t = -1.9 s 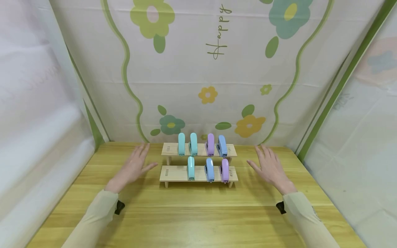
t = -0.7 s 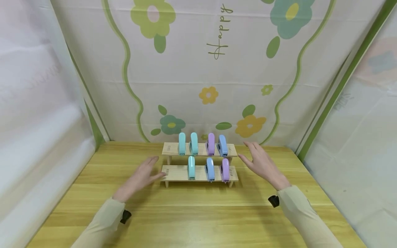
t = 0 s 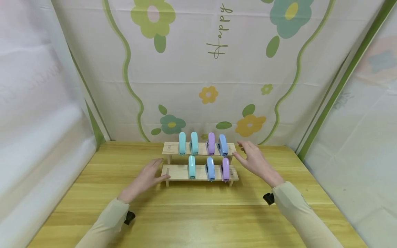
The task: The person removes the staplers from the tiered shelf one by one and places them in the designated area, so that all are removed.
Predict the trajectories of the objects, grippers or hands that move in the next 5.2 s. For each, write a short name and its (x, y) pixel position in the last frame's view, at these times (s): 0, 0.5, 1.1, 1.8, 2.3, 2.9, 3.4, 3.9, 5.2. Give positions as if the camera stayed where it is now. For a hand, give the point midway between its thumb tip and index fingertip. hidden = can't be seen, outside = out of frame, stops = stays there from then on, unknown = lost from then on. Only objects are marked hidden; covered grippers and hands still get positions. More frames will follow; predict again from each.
blue mini stapler: (223, 145) (223, 145) (223, 145) (223, 145) (222, 144) (222, 144) (223, 145) (224, 144) (244, 145)
right hand: (236, 148) (232, 149) (226, 146) (222, 148) (222, 149) (222, 150) (223, 150) (225, 147) (246, 148)

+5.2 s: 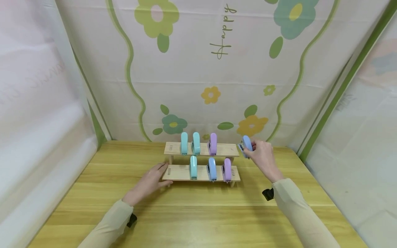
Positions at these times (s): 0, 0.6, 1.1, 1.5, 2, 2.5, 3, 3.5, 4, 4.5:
blue mini stapler: (246, 146) (253, 153) (256, 158) (258, 162) (258, 164) (259, 166) stops
right hand: (248, 149) (256, 155) (259, 161) (261, 165) (261, 167) (263, 170) stops

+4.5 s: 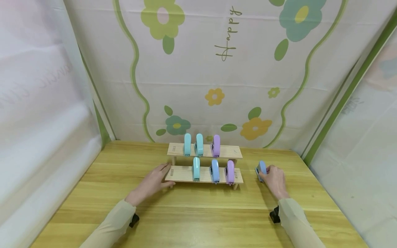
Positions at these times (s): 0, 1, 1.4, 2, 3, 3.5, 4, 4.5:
right hand: (264, 175) (264, 176) (265, 176) (266, 170) (249, 154) (238, 153) (229, 151) (222, 150)

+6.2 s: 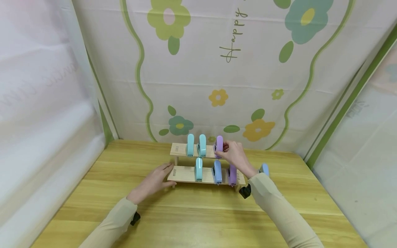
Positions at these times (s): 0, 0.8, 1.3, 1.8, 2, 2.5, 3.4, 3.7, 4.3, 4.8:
purple mini stapler: (219, 147) (219, 147) (221, 146) (228, 144) (233, 144) (244, 144) (262, 150) (267, 153) (275, 159) (280, 165)
right hand: (217, 152) (219, 152) (221, 151) (229, 149) (234, 149) (245, 148) (263, 154) (268, 157) (277, 163) (282, 170)

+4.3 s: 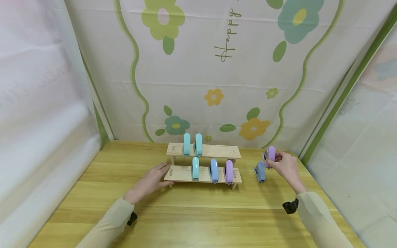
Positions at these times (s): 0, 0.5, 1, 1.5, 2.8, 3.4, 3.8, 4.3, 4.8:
purple mini stapler: (270, 156) (275, 162) (277, 167) (278, 170) (277, 172) stops
right hand: (272, 161) (277, 168) (280, 172) (282, 174) stops

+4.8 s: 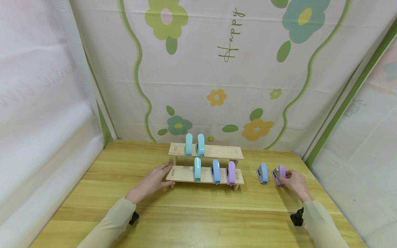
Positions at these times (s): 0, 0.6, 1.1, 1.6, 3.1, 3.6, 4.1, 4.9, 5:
right hand: (285, 179) (289, 170) (282, 161) (271, 157) (226, 152) (215, 150) (207, 150) (201, 148) (200, 149)

